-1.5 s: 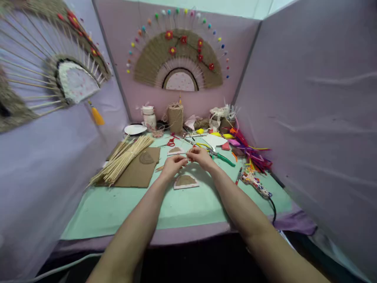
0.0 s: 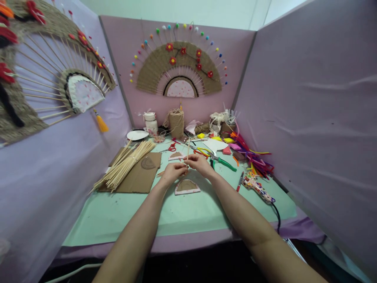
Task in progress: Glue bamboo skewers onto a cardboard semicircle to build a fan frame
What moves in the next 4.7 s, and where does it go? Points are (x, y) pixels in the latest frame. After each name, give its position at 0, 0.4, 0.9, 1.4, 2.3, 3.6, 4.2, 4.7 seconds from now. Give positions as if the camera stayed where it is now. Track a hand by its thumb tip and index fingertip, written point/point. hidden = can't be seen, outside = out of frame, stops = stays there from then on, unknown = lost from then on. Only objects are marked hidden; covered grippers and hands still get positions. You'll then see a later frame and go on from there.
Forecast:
few thin bamboo skewers: (187, 160) (188, 158) (183, 158) (184, 159) (163, 154) (167, 153) (176, 157) (178, 158)
left hand: (189, 170)/(188, 171) (186, 168)/(187, 168) (185, 165)/(185, 155) (186, 167)/(188, 166) (166, 153)/(166, 153) (174, 153)/(172, 155) (179, 158)/(179, 159) (180, 161)/(181, 159)
right hand: (184, 161)/(184, 161) (186, 155)/(185, 158) (183, 160)/(181, 162) (184, 159)/(183, 161) (183, 148)/(185, 145) (178, 149)/(178, 145) (180, 155)/(182, 157) (181, 160)/(181, 161)

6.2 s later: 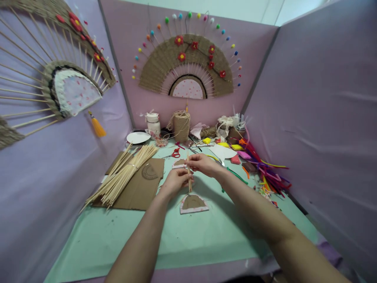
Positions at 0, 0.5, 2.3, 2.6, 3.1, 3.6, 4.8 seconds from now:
bundle of short bamboo skewers: (178, 185) (178, 185) (178, 185) (184, 180) (188, 180) (174, 166) (194, 173)
left hand: (196, 175)/(193, 176) (196, 178)/(196, 177) (174, 166)/(171, 165) (188, 193)/(182, 179) (183, 185)/(181, 178) (174, 162)/(176, 157) (196, 176)/(195, 175)
right hand: (184, 163)/(186, 167) (192, 161)/(192, 164) (200, 134)/(197, 136) (198, 156)/(197, 157) (197, 184)/(197, 182) (197, 193)/(194, 193) (201, 177)/(197, 172)

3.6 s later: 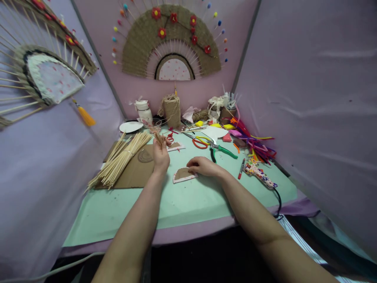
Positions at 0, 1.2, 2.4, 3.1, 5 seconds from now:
bundle of short bamboo skewers: (160, 143) (180, 146) (178, 147) (165, 142) hidden
left hand: (164, 143)/(166, 139) (186, 153)/(185, 153) (182, 154)/(184, 154) (173, 145)/(173, 146) unknown
right hand: (189, 169)/(186, 170) (190, 154)/(188, 151) (177, 148)/(176, 150) (187, 140)/(186, 137) unknown

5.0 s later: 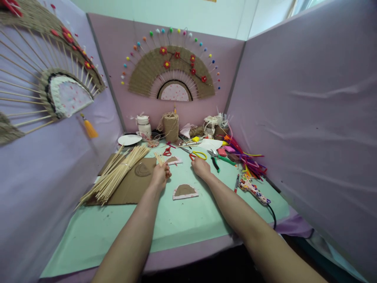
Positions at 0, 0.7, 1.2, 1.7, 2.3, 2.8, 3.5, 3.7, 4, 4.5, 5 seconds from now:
floral patterned hot glue gun: (253, 189) (252, 186) (251, 184) (238, 181) (214, 182) (216, 182) (205, 183) (203, 183) (202, 184) stops
bundle of short bamboo skewers: hidden (167, 160) (172, 160) (177, 166) (177, 169) (178, 169) hidden hidden hidden hidden hidden
single short bamboo skewer: hidden hidden hidden hidden hidden (167, 160) (178, 166) (179, 168) (181, 170) stops

